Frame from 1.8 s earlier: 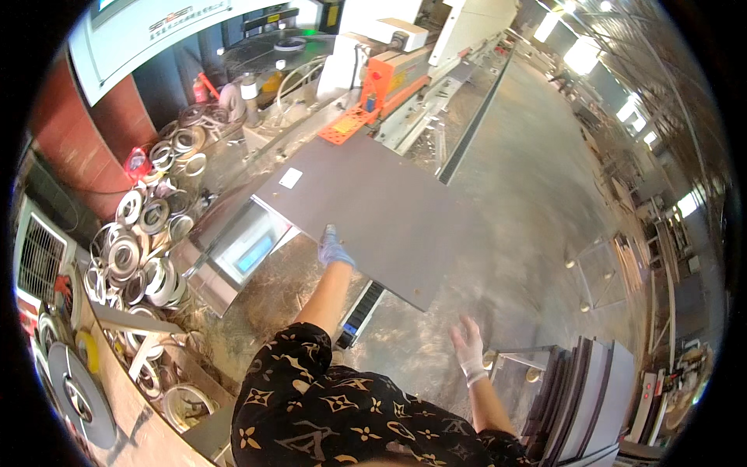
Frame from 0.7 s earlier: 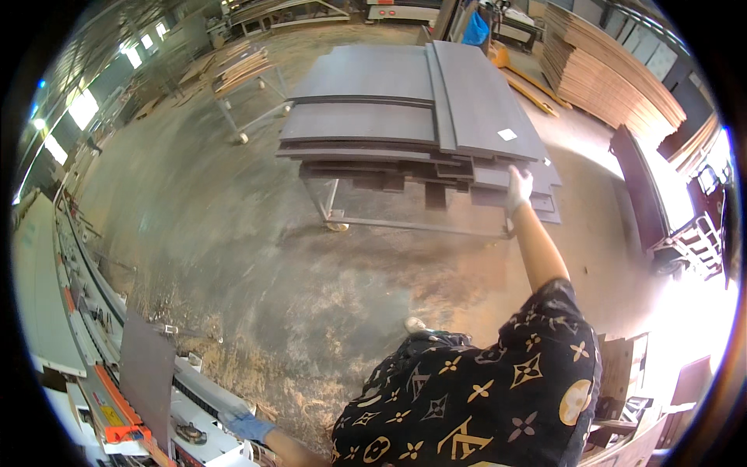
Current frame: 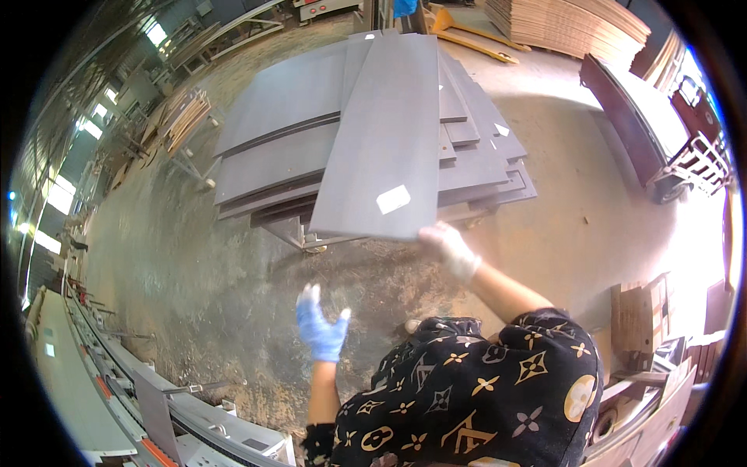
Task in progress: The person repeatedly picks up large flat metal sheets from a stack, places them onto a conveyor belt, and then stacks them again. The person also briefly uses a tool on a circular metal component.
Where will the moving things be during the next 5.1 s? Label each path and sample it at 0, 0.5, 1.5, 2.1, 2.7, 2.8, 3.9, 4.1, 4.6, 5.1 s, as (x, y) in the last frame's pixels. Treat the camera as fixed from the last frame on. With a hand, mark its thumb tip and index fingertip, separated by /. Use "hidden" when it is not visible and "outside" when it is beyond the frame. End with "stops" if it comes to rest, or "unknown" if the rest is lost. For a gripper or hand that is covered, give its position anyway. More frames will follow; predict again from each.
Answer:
large long grey panel: (385, 134) (374, 196) (285, 454) outside hidden hidden outside outside outside (163, 439)
left hand: (341, 308)/(311, 286) (303, 318)/(319, 306) outside outside outside outside outside outside outside (267, 437)/(265, 436)
right hand: (422, 227)/(420, 231) (428, 199)/(422, 198) (253, 372)/(251, 374) outside unknown

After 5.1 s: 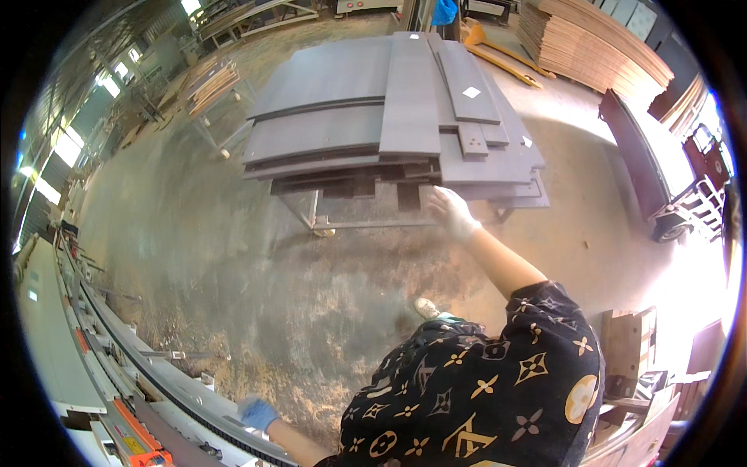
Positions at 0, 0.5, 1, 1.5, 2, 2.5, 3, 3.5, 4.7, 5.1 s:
long medium-width grey panel: (411, 93) (442, 114) (455, 192) (307, 311) outside outside outside outside (118, 370) hidden
left hand: (252, 405)/(249, 404) (365, 235)/(369, 229) (409, 213)/(412, 208) (306, 417)/(299, 402) outside outside outside outside (212, 415)/(209, 411) (272, 340)/(264, 340)
right hand: (438, 188)/(435, 189) (444, 196)/(438, 192) (577, 250)/(563, 242) (398, 199)/(384, 206) (310, 305)/(307, 309) (294, 325)/(296, 329) (290, 343)/(293, 345) (282, 353)/(286, 352) (470, 155)/(489, 145) (473, 126)/(496, 107)

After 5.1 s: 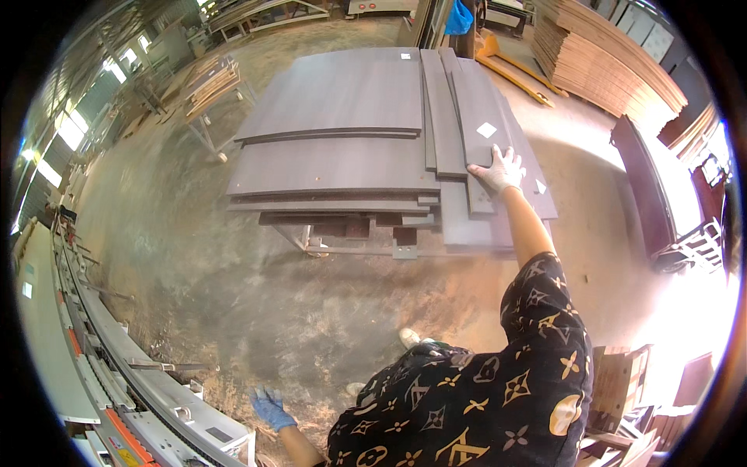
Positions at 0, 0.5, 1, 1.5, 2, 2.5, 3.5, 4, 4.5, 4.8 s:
short grey panel with white label: (482, 114) (486, 108) (470, 140) (305, 372) (281, 245) hidden hidden hidden hidden (278, 246)
left hand: (258, 390)/(250, 387) (267, 372)/(260, 369) (315, 335)/(310, 326) (320, 368)/(321, 346) (300, 333)/(291, 312) outside unknown
right hand: (475, 170)/(503, 145) (505, 153)/(510, 151) (521, 189)/(517, 192) (408, 263)/(396, 268) (408, 220)/(385, 221) (395, 176)/(384, 181) (309, 289)/(302, 298) (310, 312)/(304, 323) (323, 350)/(313, 347) (332, 370)/(330, 376)

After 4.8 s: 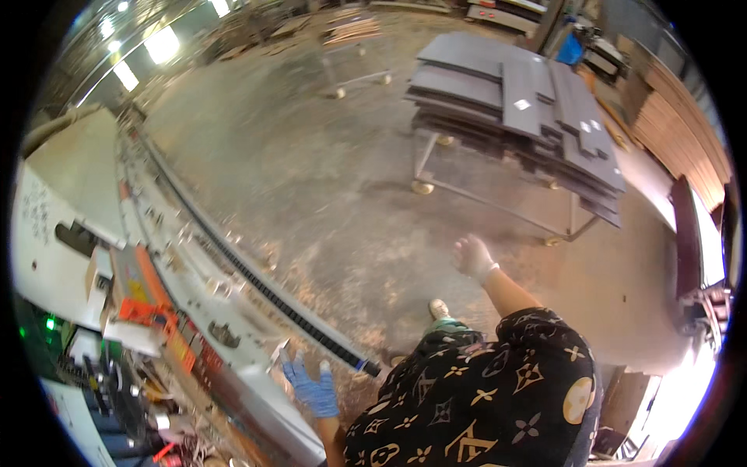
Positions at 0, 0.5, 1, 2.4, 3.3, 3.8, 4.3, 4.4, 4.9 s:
short grey panel with white label: (519, 96) (519, 96) (537, 100) (274, 393) (229, 386) (214, 360) (205, 324) (205, 324) hidden
left hand: (326, 362)/(305, 349) (422, 281)/(406, 270) (458, 247)/(442, 247) (272, 373)/(270, 370) (294, 412)/(277, 429) (264, 385)/(249, 402) (281, 313)/(257, 313) (307, 297)/(284, 293) (410, 267)/(395, 255)
right hand: (472, 235)/(466, 240) (528, 168)/(523, 167) (529, 129)/(523, 131) (425, 217)/(422, 223) (388, 254)/(390, 258) (406, 254)/(407, 258) (448, 252)/(447, 257) (448, 248)/(447, 252) (574, 168)/(586, 163)

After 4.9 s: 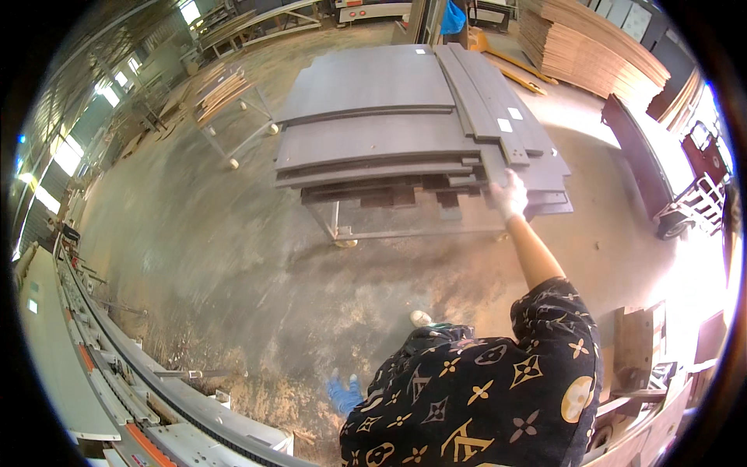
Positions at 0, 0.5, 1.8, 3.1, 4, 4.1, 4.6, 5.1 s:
narrow grey strip with drilled holes: (490, 103) (486, 91) outside outside outside hidden outside outside
left hand: (355, 379)/(335, 372) (372, 316)/(356, 309) (416, 461)/(390, 460) outside outside outside outside (365, 443)/(341, 441)
right hand: (494, 186)/(507, 172) (515, 145)/(514, 140) (337, 411)/(325, 405) outside outside outside outside (432, 332)/(426, 327)

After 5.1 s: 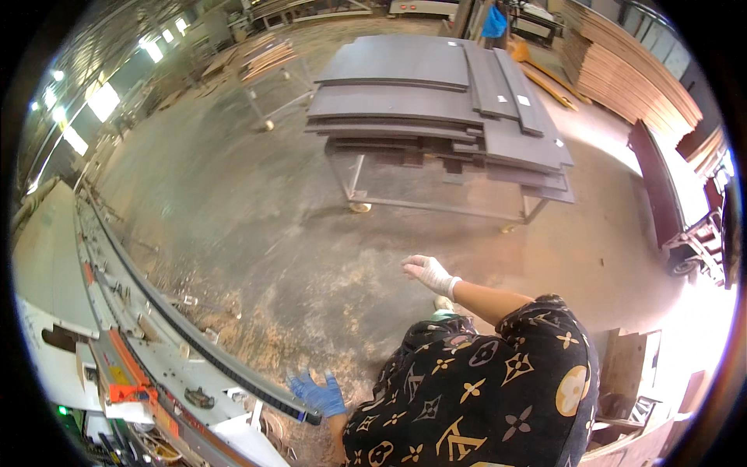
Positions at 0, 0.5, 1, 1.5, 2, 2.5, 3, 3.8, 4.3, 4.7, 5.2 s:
narrow grey strip with white label: (517, 91) (517, 91) (518, 84) (497, 70) (349, 60) (188, 269) (249, 442) outside outside outside outside
left hand: (325, 375)/(302, 366) (422, 313)/(416, 315) (349, 301)/(347, 310) (370, 277)/(365, 281) (309, 193)/(301, 190) (209, 276)/(212, 275) (267, 451)/(267, 449) outside outside outside outside
right hand: (406, 268)/(403, 265) (442, 235)/(439, 238) (529, 122)/(539, 111) (510, 106)/(516, 102) (401, 126)/(404, 109) (266, 196)/(246, 192) (243, 277)/(232, 278) (236, 392)/(225, 393) (255, 466)/(227, 459) (249, 465)/(225, 459) (248, 454)/(228, 457)

